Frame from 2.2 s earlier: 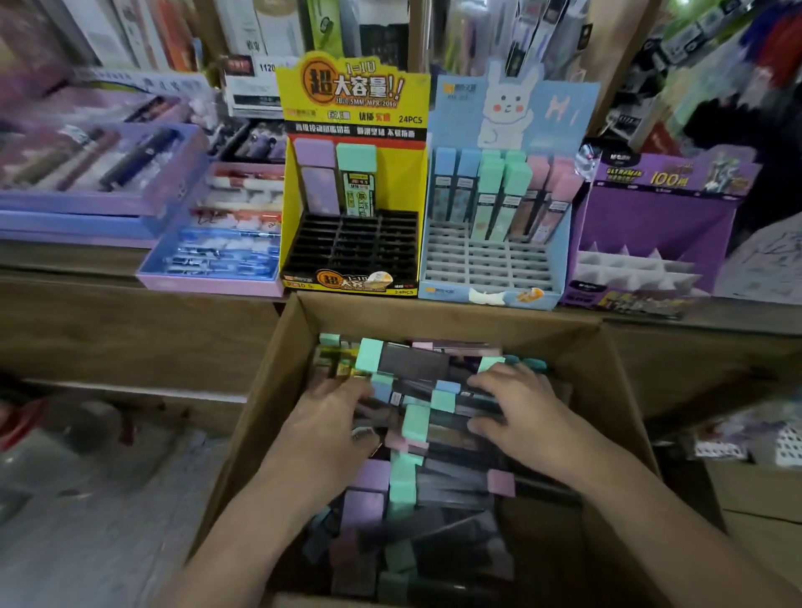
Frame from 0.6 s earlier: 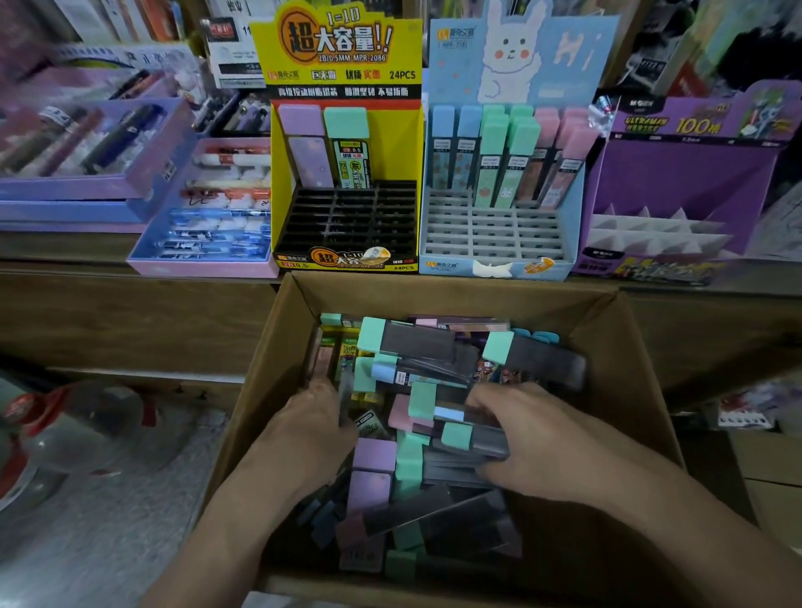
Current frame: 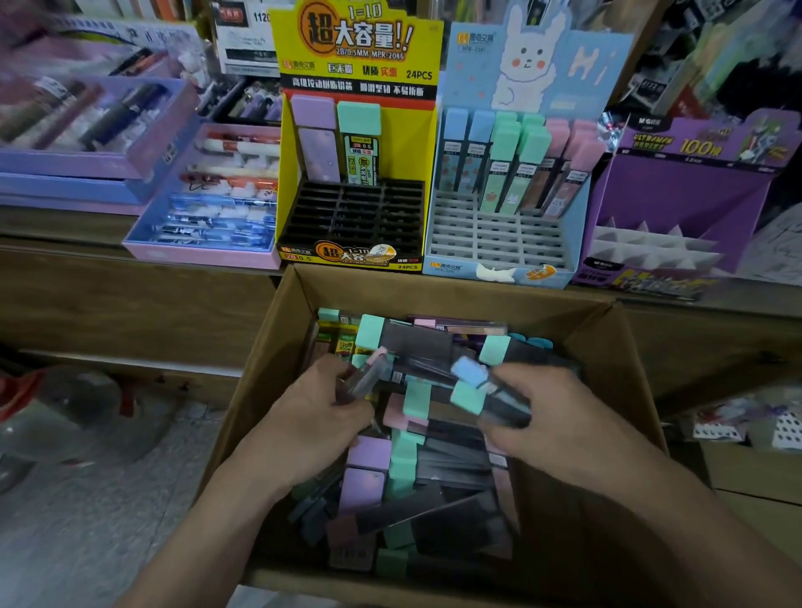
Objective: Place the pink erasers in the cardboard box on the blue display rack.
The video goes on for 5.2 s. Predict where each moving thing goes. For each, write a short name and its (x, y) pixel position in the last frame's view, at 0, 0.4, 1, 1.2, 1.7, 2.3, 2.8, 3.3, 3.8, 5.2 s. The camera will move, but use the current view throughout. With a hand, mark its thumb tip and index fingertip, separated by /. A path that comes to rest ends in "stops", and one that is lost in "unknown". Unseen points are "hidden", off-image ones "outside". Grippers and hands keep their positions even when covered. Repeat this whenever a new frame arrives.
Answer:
slim green-capped case: (490, 406) (496, 332) (489, 366) (471, 371) (455, 379) (499, 323) (543, 179) (529, 172) (502, 178) (497, 177)
slim blue-capped case: (494, 385) (503, 321) (475, 341) (457, 363) (435, 368) (411, 353) (413, 352) (408, 350) (410, 351) (443, 336)
slim pink-capped case: (499, 466) (448, 425) (417, 367) (415, 366) (413, 364) (389, 351) (390, 350) (386, 346) (387, 347) (399, 347)
slim pink-capped case: (360, 384) (407, 412) (397, 378) (399, 377) (398, 376) (375, 364) (375, 362) (371, 361) (372, 362) (381, 361)
slim pink-capped case: (370, 375) (417, 378) (389, 361) (395, 356) (395, 353) (367, 343) (365, 340) (361, 339) (362, 340) (375, 341)
left hand: (364, 407)/(365, 390) (431, 394)/(449, 395) (433, 378)/(433, 364) (433, 378)/(437, 355) (442, 375)/(442, 347) (418, 362)/(412, 334) (419, 367)/(417, 338) (413, 362)/(407, 330) (417, 364)/(408, 328) (421, 363)/(419, 331)
right hand: (479, 424)/(483, 414) (459, 346)/(457, 331) (476, 326)/(443, 336) (463, 331)/(418, 342) (446, 334)/(405, 338) (497, 299)/(491, 296) (560, 178)/(559, 168) (545, 171)/(540, 155) (521, 170)/(519, 161) (464, 298)/(462, 283)

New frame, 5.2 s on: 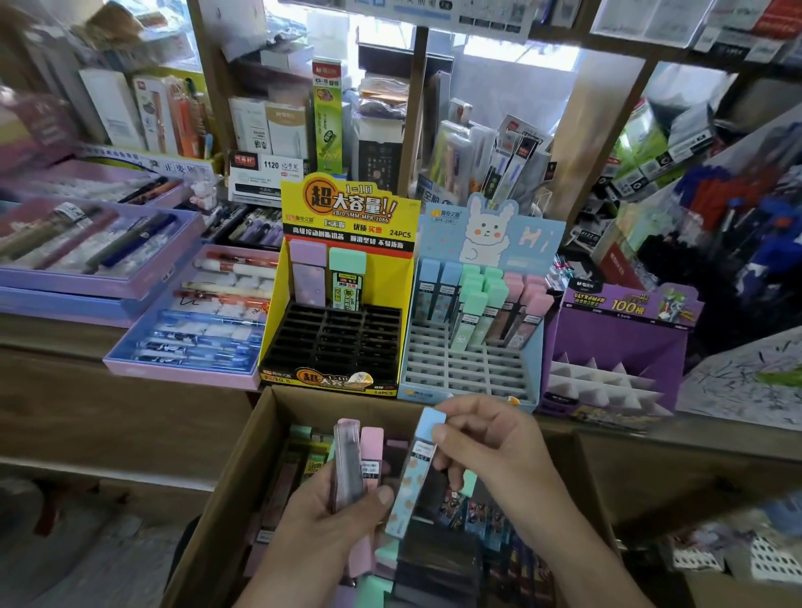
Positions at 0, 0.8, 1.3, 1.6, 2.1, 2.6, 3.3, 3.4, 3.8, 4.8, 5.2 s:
slim blue-capped case: (415, 473) (439, 295) (440, 294) (439, 295) (436, 297) (438, 302) (441, 292) stops
slim pink-capped case: (371, 480) (351, 476) (342, 476) (340, 475) (342, 474) (342, 475) (344, 477) (347, 477) (394, 418) (514, 321) (508, 319)
left hand: (392, 501)/(391, 464) (382, 495)/(380, 471) (381, 495)/(379, 468) (380, 496)/(378, 469) (381, 496)/(381, 468) (380, 490)/(377, 468) (377, 474)/(383, 454) (379, 473)/(385, 450) (373, 478)/(379, 460) stops
right hand: (435, 433)/(433, 420) (449, 266)/(446, 262) (446, 262)/(443, 259) (440, 261)/(437, 258) (438, 266)/(437, 266) (430, 271)/(430, 270) (365, 419)/(365, 413) (360, 432)/(361, 425) (428, 370)/(425, 362) (521, 307)/(521, 299) (523, 295)/(518, 292)

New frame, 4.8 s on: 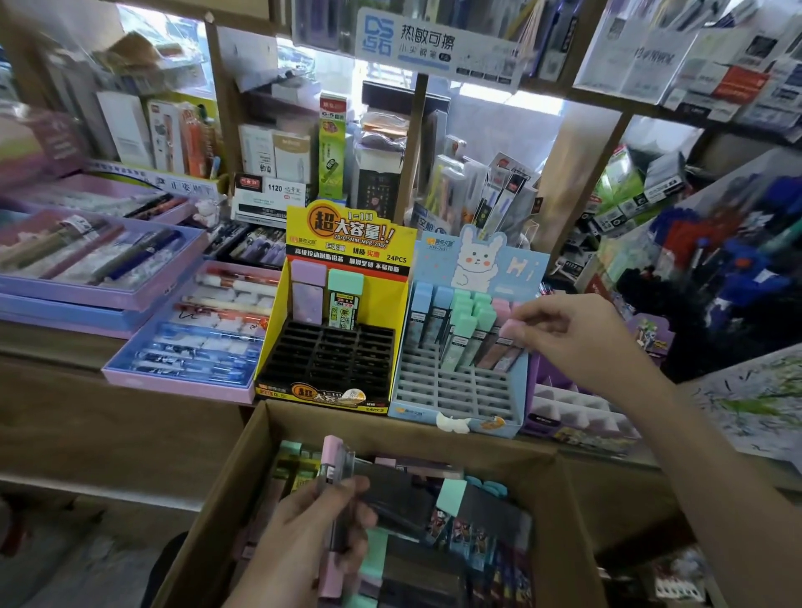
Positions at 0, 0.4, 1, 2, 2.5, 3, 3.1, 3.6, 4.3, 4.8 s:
slim pink-capped case: (338, 520) (338, 519) (352, 510) (374, 466) (410, 451) (447, 321) (449, 310) (493, 329) (513, 343) (514, 350)
slim pink-capped case: (327, 489) (327, 489) (327, 490) (306, 478) (316, 476) (318, 493) (321, 495) (329, 493) (330, 498) (332, 499)
left hand: (363, 489)/(376, 490) (362, 490)/(376, 492) (362, 492)/(378, 477) (351, 488)/(356, 474) (346, 474)/(362, 471) (319, 467)/(350, 487) (329, 470)/(352, 487) (344, 475)/(354, 478) (349, 480)/(356, 481) (348, 480)/(358, 482)
right hand: (508, 331)/(507, 323) (510, 320)/(505, 317) (450, 382)/(440, 373) (404, 465)/(394, 440) (401, 452)/(404, 434) (453, 299)/(452, 312) (455, 290)/(455, 297) (497, 298)/(495, 297) (519, 327)/(518, 317) (522, 333)/(525, 327)

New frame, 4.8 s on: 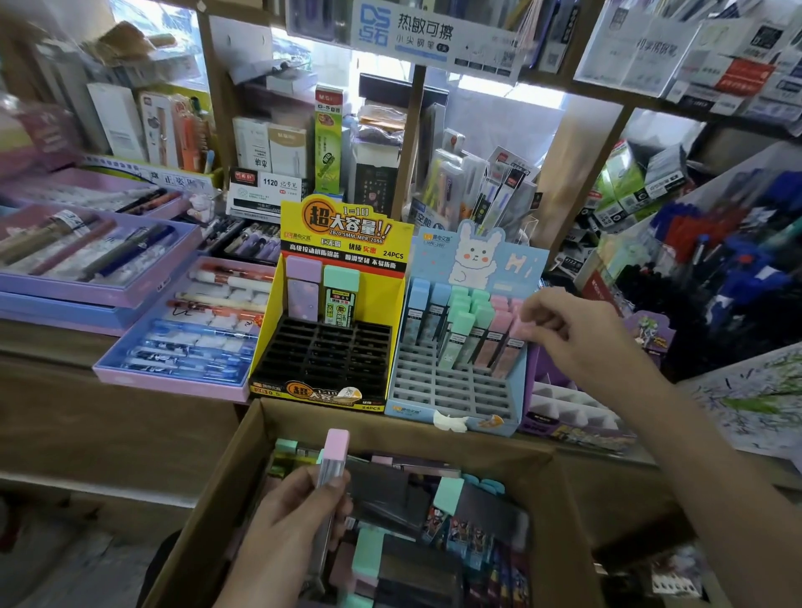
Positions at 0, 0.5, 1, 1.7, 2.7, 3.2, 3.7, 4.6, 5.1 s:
slim pink-capped case: (327, 499) (327, 498) (340, 453) (424, 371) (485, 345) (489, 347) stops
left hand: (344, 480)/(353, 481) (340, 478)/(356, 483) (347, 432)/(361, 433) (433, 342)/(460, 352) (493, 340)/(498, 337) (499, 340)/(503, 336) (493, 342)/(495, 323) (506, 355)/(523, 303) (374, 451)/(385, 441)
right hand: (521, 331)/(524, 325) (524, 333)/(524, 334) (453, 462)/(454, 463) (457, 510)/(458, 520) (461, 504)/(458, 511) (462, 505)/(458, 511) (460, 506)/(458, 511) (462, 505)/(458, 513) (456, 504)/(451, 509)

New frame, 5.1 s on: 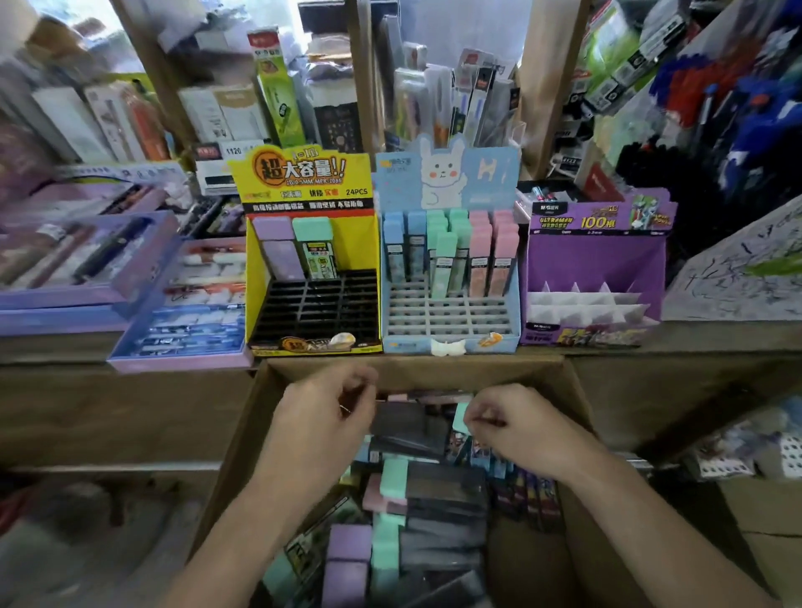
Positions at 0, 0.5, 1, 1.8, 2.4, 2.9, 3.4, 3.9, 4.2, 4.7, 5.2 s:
slim pink-capped case: hidden (415, 400) (415, 414) (341, 492) (357, 577) (359, 595) outside (330, 499) (339, 431) (342, 421) (335, 422)
slim green-capped case: hidden hidden hidden hidden hidden hidden hidden (432, 531) (417, 444) (398, 419) (414, 401)
slim pink-capped case: hidden hidden outside outside outside outside (414, 583) (428, 548) (397, 454) (379, 437) (367, 436)
slim pink-capped case: hidden hidden hidden hidden hidden hidden hidden (350, 530) (353, 459) (350, 443) (348, 445)
left hand: (370, 388)/(379, 377) (336, 492)/(338, 455) (343, 490)/(341, 448) (349, 470)/(362, 475) (366, 604)/(369, 579) outside/(380, 565) outside (359, 514)/(366, 512) (360, 443)/(372, 438) (374, 409)/(390, 401) (357, 397)/(372, 407)
right hand: (468, 424)/(463, 429) (443, 417)/(427, 387) (441, 425)/(428, 406) (394, 530)/(386, 523) outside/(416, 590) outside outside (432, 548)/(411, 531) (403, 462)/(394, 435) (381, 439)/(383, 421) (420, 382)/(397, 376)

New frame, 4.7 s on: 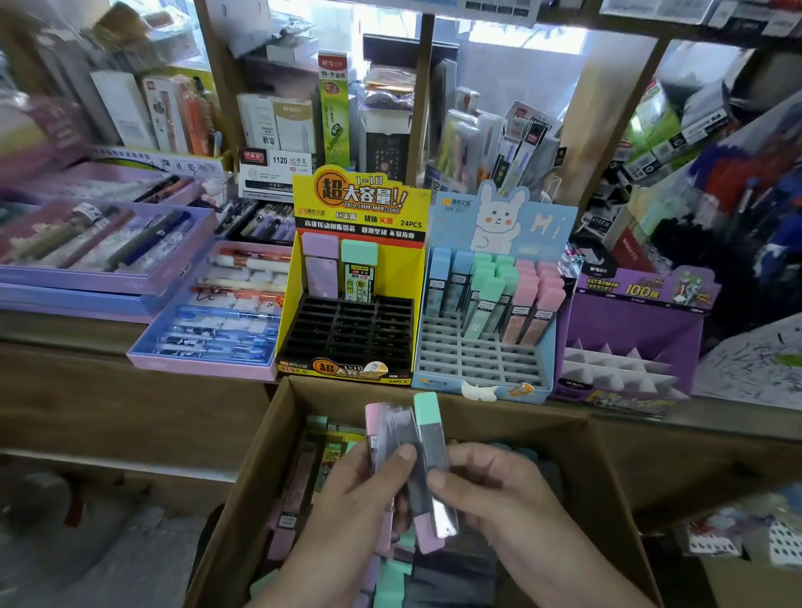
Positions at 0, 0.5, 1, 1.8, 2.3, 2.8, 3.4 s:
slim pink-capped case: (378, 458) (367, 456) (364, 447) (360, 441) (363, 438) (364, 435) (374, 438)
slim green-capped case: (436, 463) (456, 447) (475, 424) (521, 308) (505, 307) stops
slim pink-capped case: (416, 480) (400, 476) (382, 477) (381, 473) (383, 470) (389, 467) (406, 454)
slim pink-capped case: (385, 483) (379, 483) (376, 475) (375, 472) (377, 468) (377, 463) (381, 473)
left hand: (415, 450)/(427, 442) (392, 432)/(407, 446) (389, 435)/(401, 451) (391, 430)/(400, 428) (392, 430)/(403, 429) (399, 429)/(415, 432) (395, 435)/(418, 456)
right hand: (419, 483)/(416, 462) (465, 429)/(438, 417) (472, 427)/(477, 422) (532, 292)/(529, 271) (525, 288)/(518, 273) (516, 291)/(507, 284) (437, 406)/(428, 395)

